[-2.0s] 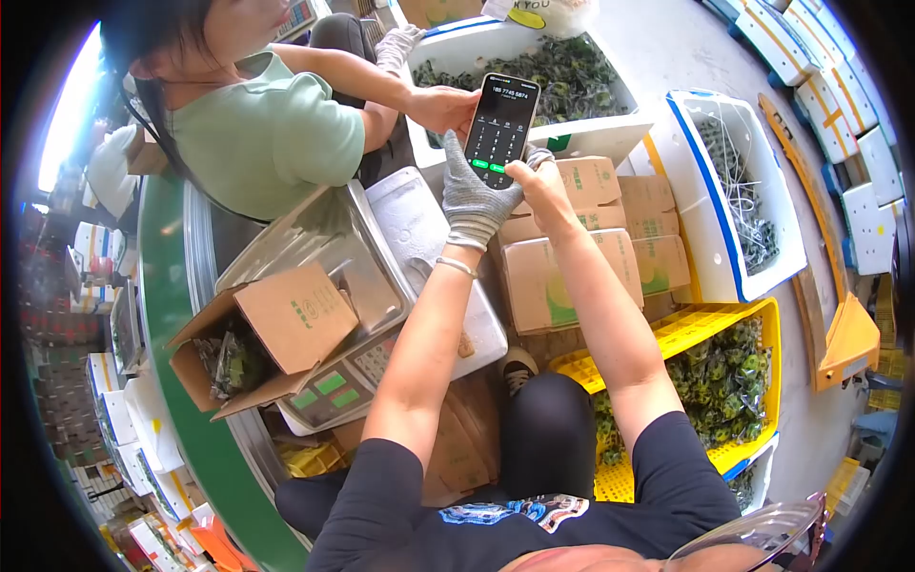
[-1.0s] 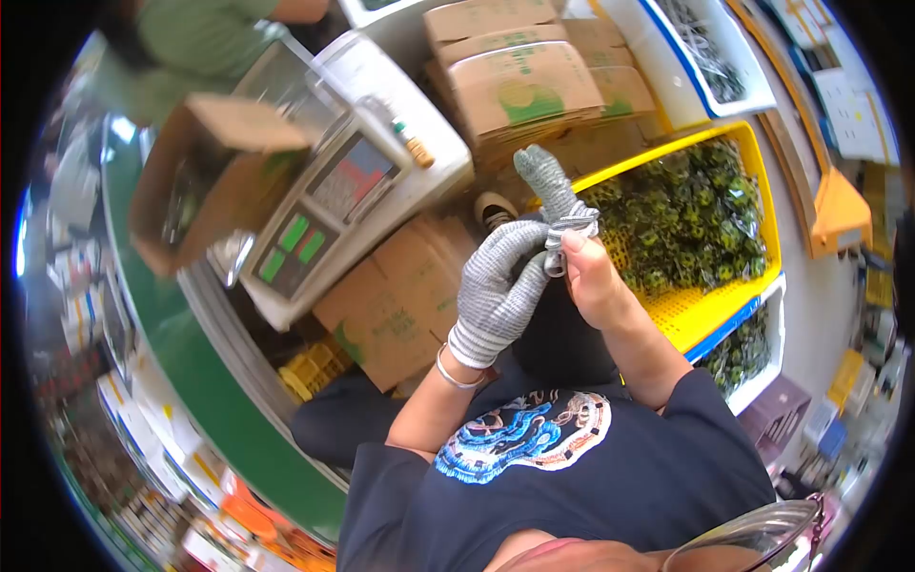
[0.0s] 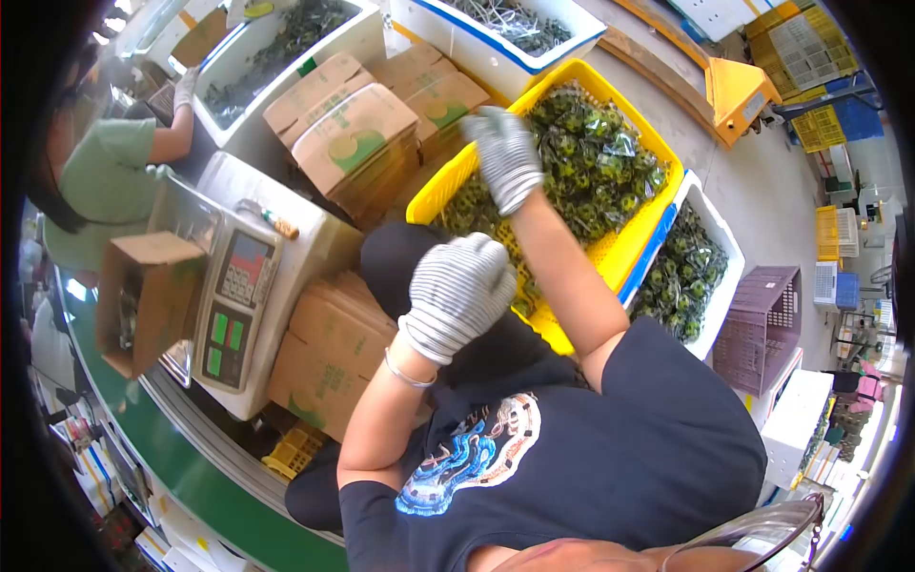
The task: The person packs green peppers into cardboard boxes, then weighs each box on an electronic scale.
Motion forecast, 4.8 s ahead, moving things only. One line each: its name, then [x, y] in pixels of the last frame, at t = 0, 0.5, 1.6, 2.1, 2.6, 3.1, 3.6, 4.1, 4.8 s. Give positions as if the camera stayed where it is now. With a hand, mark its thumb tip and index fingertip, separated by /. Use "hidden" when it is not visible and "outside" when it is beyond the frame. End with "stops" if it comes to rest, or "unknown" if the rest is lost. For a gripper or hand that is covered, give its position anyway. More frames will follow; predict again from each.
yellow plastic crate of peppers: [565, 186] [547, 185] [563, 176] [563, 165] [555, 154] [538, 151] [546, 153] [516, 197] [516, 197]
blue-taped foam box of white strips: [508, 29] [487, 15] outside stops
blue-taped foam box of peppers: [683, 269] [683, 269] [683, 269] [683, 269] [683, 269] [677, 266] [663, 248] [655, 277] [655, 277]
left hand: [503, 273]/[496, 269] [433, 192]/[417, 177] [423, 199]/[433, 173] [424, 184]/[427, 173] [410, 164]/[410, 157] [421, 171]/[417, 165] [424, 170]/[418, 166] [272, 408]/[265, 403] [309, 409]/[300, 425]
right hand: [456, 123]/[474, 111] [510, 52]/[510, 39] [493, 94]/[534, 84] [486, 92]/[524, 84] [481, 80]/[523, 71] [659, 221]/[668, 218] [653, 182]/[638, 186] [598, 337]/[607, 312] [642, 256]/[662, 245]

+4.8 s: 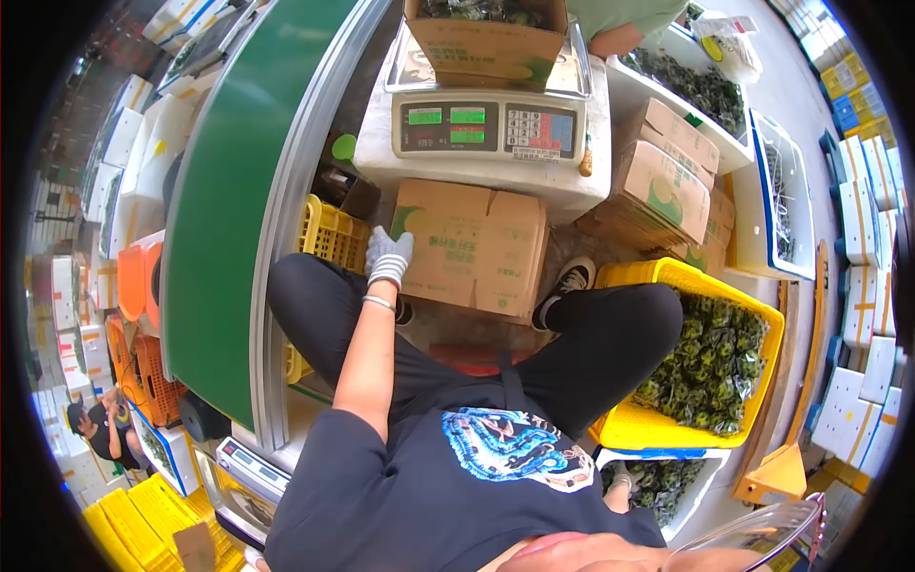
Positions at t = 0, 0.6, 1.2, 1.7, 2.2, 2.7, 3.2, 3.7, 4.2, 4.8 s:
plastic-wrapped green pepper: hidden hidden outside outside [504, 8] [502, 1] outside hidden hidden hidden
plastic-wrapped green pepper: hidden hidden hidden hidden hidden hidden hidden hidden outside [342, 47]
left hand: [408, 236]/[378, 230] [378, 106]/[361, 78] [394, 50]/[384, 12] [363, 73]/[341, 39] [392, 45]/[370, 14] [426, 0]/outside [337, 65]/[331, 48] [347, 71]/[341, 54] [383, 77]/[379, 55] [367, 41]/[361, 31]
right hand: [636, 468]/[649, 479] [690, 469]/[697, 476] outside outside outside [469, 19]/[476, 1] outside outside outside [621, 155]/[628, 142]

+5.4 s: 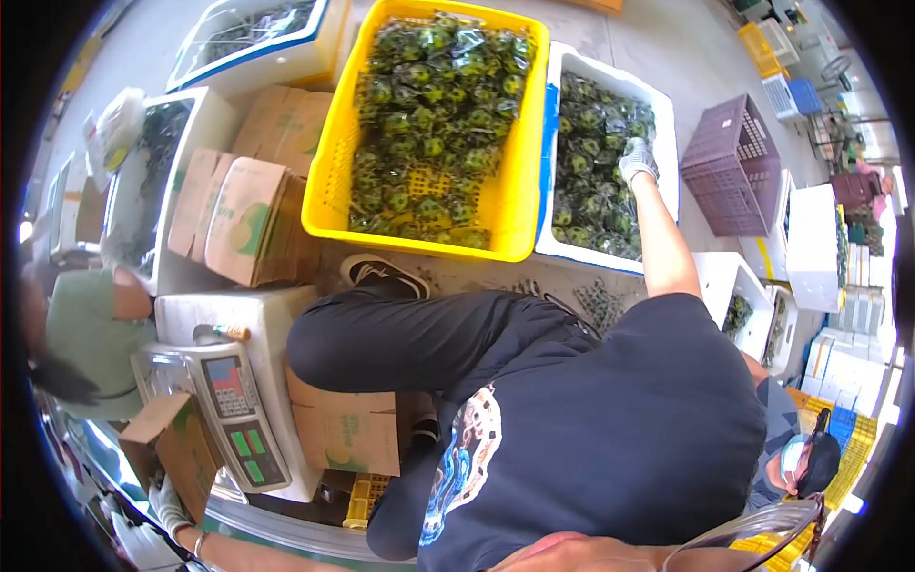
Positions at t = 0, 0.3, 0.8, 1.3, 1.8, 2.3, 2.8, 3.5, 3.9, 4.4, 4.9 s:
brown cardboard box with green print: [169, 450] [169, 450] [169, 450] [169, 450] [169, 450] [169, 450] [173, 468] [156, 477] [153, 483] outside hidden
plastic-wrapped green pepper: hidden hidden hidden [259, 561] [296, 496] [338, 428] stops
plastic-wrapped green pepper: hidden [590, 148] [491, 193] [158, 414] [156, 487] [164, 500] hidden hidden hidden hidden hidden
left hand: [163, 470]/[162, 470] [149, 465]/[154, 464] outside/[177, 570] outside/[245, 568] [304, 465]/[285, 460] [275, 500]/[251, 512] [175, 515]/[161, 515] [169, 507]/[166, 488] [187, 523]/[173, 501] [297, 571]/outside outside
right hand: [623, 155]/[627, 147] [583, 155]/[601, 136] [579, 127]/[594, 111] [176, 430]/[126, 409] [153, 492]/[145, 488] [142, 465]/[132, 469] [177, 486]/[177, 487] [172, 438]/[150, 443] [187, 441]/[139, 428] [319, 562]/[277, 552] [359, 439]/[345, 436]

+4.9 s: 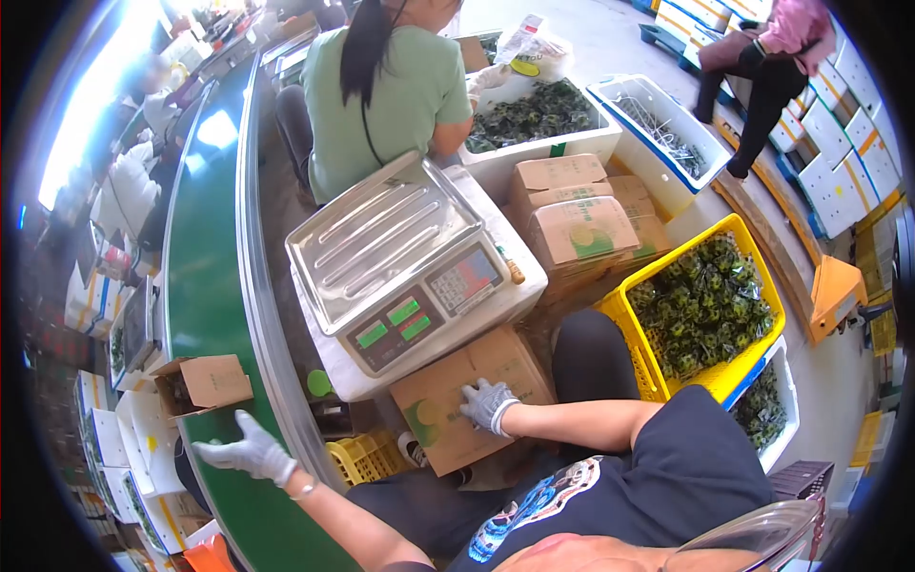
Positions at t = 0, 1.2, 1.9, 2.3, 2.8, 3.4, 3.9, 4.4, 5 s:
plastic-wrapped green pepper: [479, 403] [556, 353] [511, 374] hidden hidden hidden hidden hidden hidden
left hand: [235, 412]/[196, 441] [432, 441]/[429, 443] [479, 454]/[421, 438] [466, 453]/[459, 438] [445, 448]/[428, 428] [422, 432]/[372, 433] [427, 414]/[393, 402] [457, 400]/[444, 362] [456, 404]/[442, 367]
right hand: [477, 424]/[465, 410] [533, 360]/[535, 317] [503, 400]/[490, 351] [498, 372]/[480, 349] [507, 399]/[507, 392] [511, 400]/[477, 377] [510, 412]/[478, 382] [500, 407]/[481, 375] [502, 402]/[489, 388]

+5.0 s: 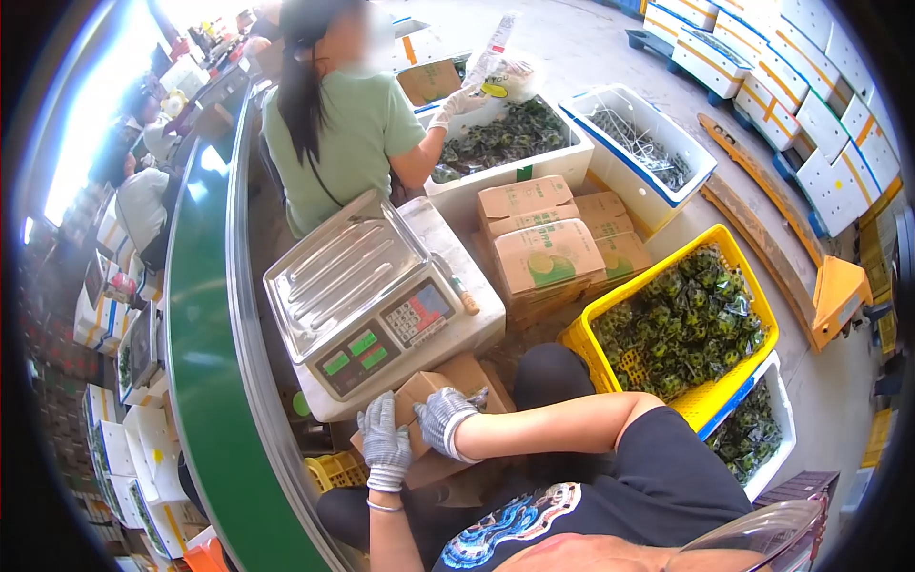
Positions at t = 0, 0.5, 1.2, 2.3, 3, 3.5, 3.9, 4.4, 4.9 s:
brown cardboard box with green print: [425, 415] [409, 421] [449, 396] [449, 406] [477, 428] [486, 426] [493, 424] [500, 414] [452, 434]
plastic-wrapped green pepper: hidden hidden hidden [474, 418] [478, 444] [483, 440] [488, 437] hidden hidden
plastic-wrapped green peppers: hidden hidden hidden hidden hidden hidden hidden [739, 419] [469, 419]
left hand: [404, 430]/[390, 396] [416, 441]/[384, 396] [483, 388]/[502, 382] [449, 431]/[486, 397] [442, 467]/[465, 435] unknown
right hand: [440, 431]/[432, 417] [435, 416]/[423, 393] [712, 442]/[735, 431] [679, 436]/[708, 424] [674, 441]/[687, 417] [675, 447]/[688, 424] [677, 452]/[689, 426] [722, 446]/[737, 417] [484, 447]/[467, 395]

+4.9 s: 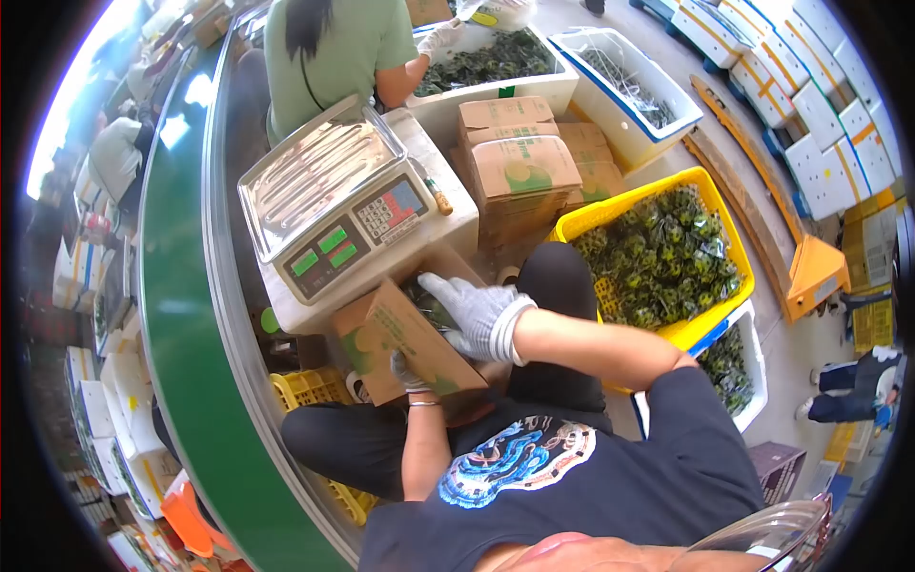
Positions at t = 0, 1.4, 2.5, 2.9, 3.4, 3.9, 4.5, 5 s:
brown cardboard box with green print: [417, 336] hidden [444, 318] [444, 324] [370, 247] [292, 166] stops
plastic-wrapped green peppers: [433, 303] hidden [434, 331] hidden hidden hidden hidden hidden
plastic-wrapped green peppers: hidden hidden [698, 409] [422, 303] [324, 245] [265, 182] stops
right hand: [449, 335]/[433, 278] [635, 404]/[636, 396] [709, 386]/[699, 378] [466, 329]/[468, 268] [397, 325]/[414, 229] [352, 175]/[341, 109] [616, 332]/[643, 311] [565, 317]/[579, 311]

